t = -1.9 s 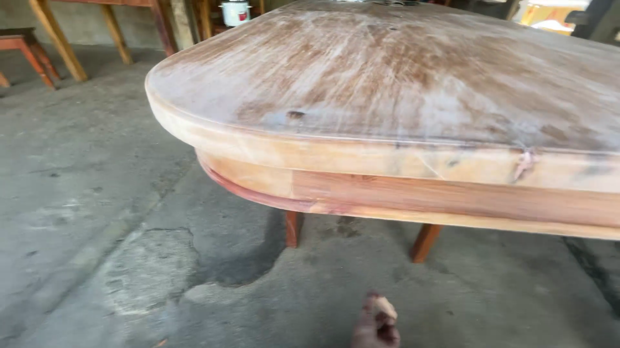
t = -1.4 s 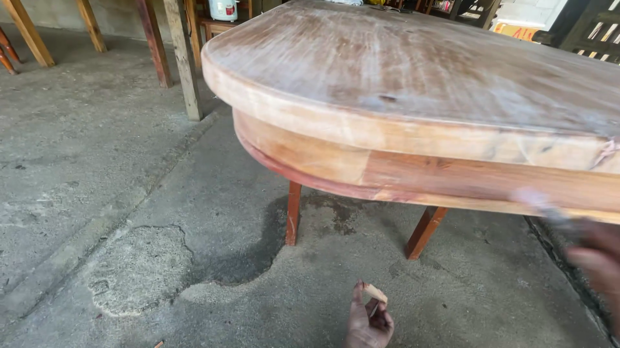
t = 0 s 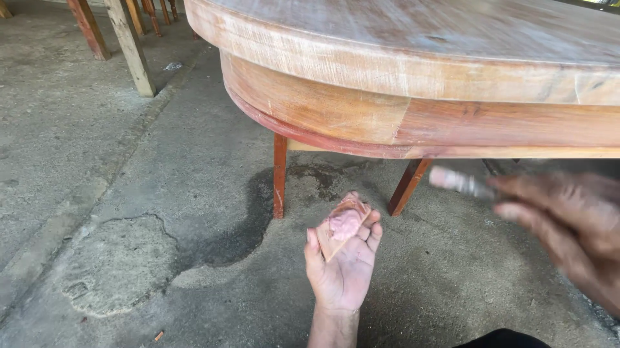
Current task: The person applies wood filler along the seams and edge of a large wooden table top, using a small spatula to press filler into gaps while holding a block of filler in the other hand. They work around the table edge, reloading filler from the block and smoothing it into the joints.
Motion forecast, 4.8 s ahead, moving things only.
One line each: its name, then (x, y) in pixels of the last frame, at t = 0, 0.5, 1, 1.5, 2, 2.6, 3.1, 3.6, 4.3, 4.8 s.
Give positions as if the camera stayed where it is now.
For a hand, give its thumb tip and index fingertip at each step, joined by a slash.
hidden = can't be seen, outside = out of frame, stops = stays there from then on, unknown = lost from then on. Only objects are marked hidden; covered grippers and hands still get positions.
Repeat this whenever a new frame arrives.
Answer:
narrow metal spatula with wooden handle: (477, 188) (431, 252) (413, 255) (411, 252) (463, 132) (451, 153) (446, 157) (443, 147) (447, 136) (451, 127)
small wood block with pink filler: (342, 226) (361, 244) (368, 239) (366, 238) (310, 223) (310, 213) (305, 211) (302, 212) stops
left hand: (306, 228)/(350, 196) (333, 252)/(370, 204) (363, 257)/(364, 202) (372, 256)/(354, 201) (278, 241)/(317, 193) (282, 230)/(319, 192) (278, 233)/(313, 191) (272, 231)/(307, 190) (269, 229)/(302, 192) (270, 229)/(303, 193)
right hand: (502, 205)/(489, 192) (462, 270)/(447, 247) (443, 271)/(442, 259) (440, 260)/(433, 252) (492, 164)/(494, 132) (482, 175)/(486, 152) (474, 182)/(479, 155) (469, 168)/(483, 153) (475, 174)/(485, 140) (474, 157)/(488, 132)

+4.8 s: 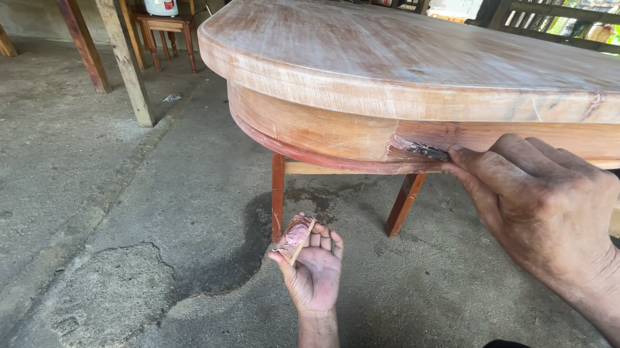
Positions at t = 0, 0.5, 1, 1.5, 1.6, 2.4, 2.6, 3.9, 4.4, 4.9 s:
narrow metal spatula with wooden handle: (432, 152) (425, 159) (426, 164) (423, 163) (422, 160) (433, 163) (432, 161) (443, 168) (569, 227) outside
small wood block with pink filler: (295, 239) (297, 238) (297, 238) (297, 238) (297, 239) (298, 238) (299, 238) (299, 238) (280, 240) (318, 245)
left hand: (268, 256)/(299, 219) (270, 256)/(300, 221) (268, 255)/(300, 220) (270, 255)/(302, 221) (269, 255)/(301, 220) (271, 255)/(302, 222) (272, 254)/(301, 223) (274, 253)/(304, 223) (286, 238)/(289, 226) (294, 256)/(322, 232)
right hand: (455, 178)/(465, 156) (451, 186)/(458, 160) (452, 191)/(460, 167) (451, 194)/(461, 169) (454, 191)/(464, 171) (463, 190)/(470, 170) (463, 186)/(470, 166) (468, 196)/(473, 173) (577, 251)/(574, 241) outside

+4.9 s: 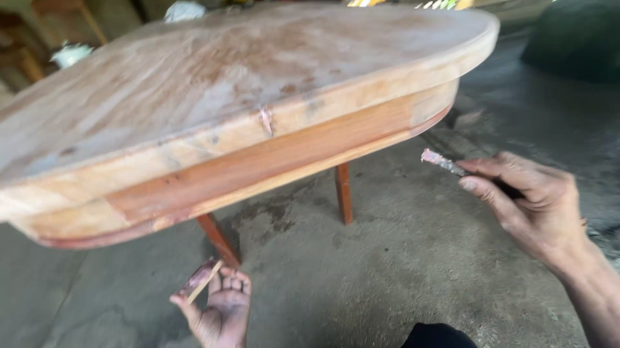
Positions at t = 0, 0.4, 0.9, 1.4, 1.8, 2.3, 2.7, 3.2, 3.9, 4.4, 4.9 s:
narrow metal spatula with wooden handle: (453, 168) (385, 157) (355, 143) (351, 139) (356, 135) (367, 136) (377, 137) (367, 117) (370, 116) (390, 125) (368, 126)
small wood block with pink filler: (201, 280) (221, 300) (212, 307) (217, 305) (222, 304) (231, 299) (229, 303) (229, 303) (233, 301) (225, 308) (228, 307)
left hand: (165, 304)/(209, 264) (188, 318)/(233, 285) (181, 325)/(228, 291) (188, 321)/(232, 293) (193, 319)/(235, 292) (202, 313)/(244, 288) (200, 317)/(242, 293) (201, 317)/(244, 294) (205, 313)/(245, 292) (196, 318)/(242, 295) (198, 317)/(244, 296)
right hand: (463, 189)/(459, 168) (396, 181)/(395, 166) (357, 166)/(360, 150) (353, 162)/(356, 147) (360, 153)/(368, 151) (380, 158)/(385, 156) (394, 152)/(387, 135) (381, 126)/(383, 115) (389, 119)/(388, 116) (413, 135)/(410, 123) (391, 133)/(384, 124)

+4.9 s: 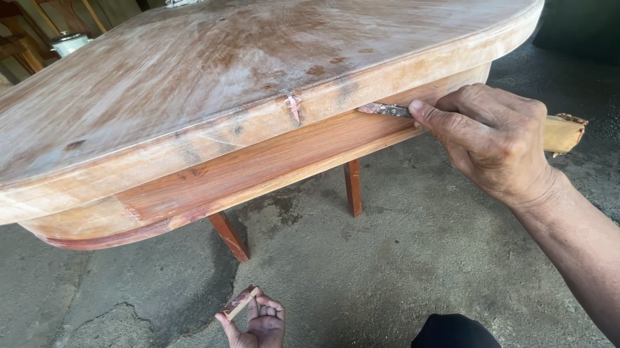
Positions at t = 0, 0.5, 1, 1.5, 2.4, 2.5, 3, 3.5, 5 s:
narrow metal spatula with wooden handle: (398, 111) (393, 102) (402, 103) (371, 143) (355, 145) (368, 144) (372, 135) (373, 134) (405, 109)
right hand: (423, 119)/(417, 109) (418, 108)/(409, 100) (425, 120)/(422, 108) (376, 170)/(375, 162) (362, 172)/(360, 164) (365, 175)/(364, 162) (373, 163)/(374, 159) (378, 157)/(379, 147) (429, 117)/(433, 112)

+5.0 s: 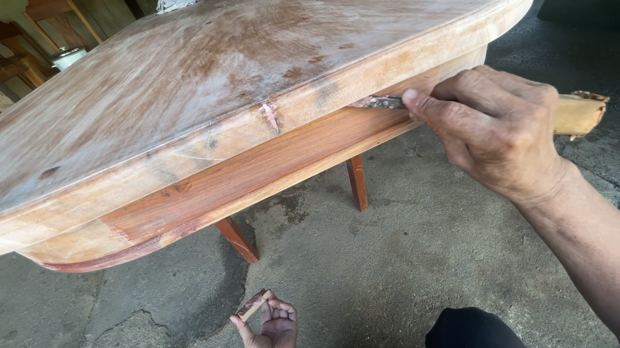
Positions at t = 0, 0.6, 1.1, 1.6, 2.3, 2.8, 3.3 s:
narrow metal spatula with wooden handle: (389, 102) (377, 107) (382, 107) (386, 100) (389, 96) (494, 113) (453, 136)
left hand: (225, 316)/(269, 295) (227, 313)/(270, 294) (226, 314)/(270, 293) (227, 312)/(270, 293) (229, 330)/(270, 311) unknown
right hand: (415, 109)/(418, 104) (402, 115)/(402, 108) (404, 112)/(401, 105) (409, 108)/(407, 99) (414, 105)/(412, 98) (510, 125)/(515, 111) (465, 149)/(466, 133)

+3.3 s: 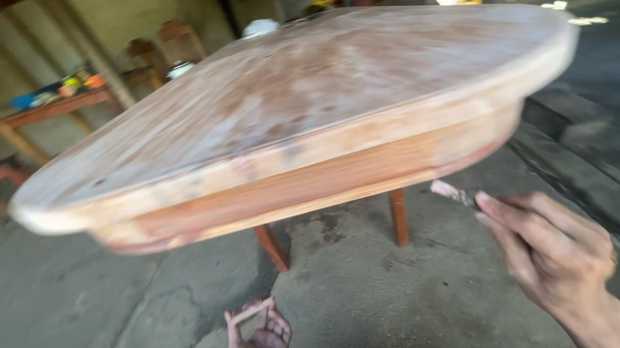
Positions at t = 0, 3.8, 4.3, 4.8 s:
narrow metal spatula with wooden handle: (466, 198) (379, 169) (372, 173) (297, 200)
right hand: (480, 214)/(480, 198) (394, 182)/(400, 174) (392, 186)/(392, 176) unknown

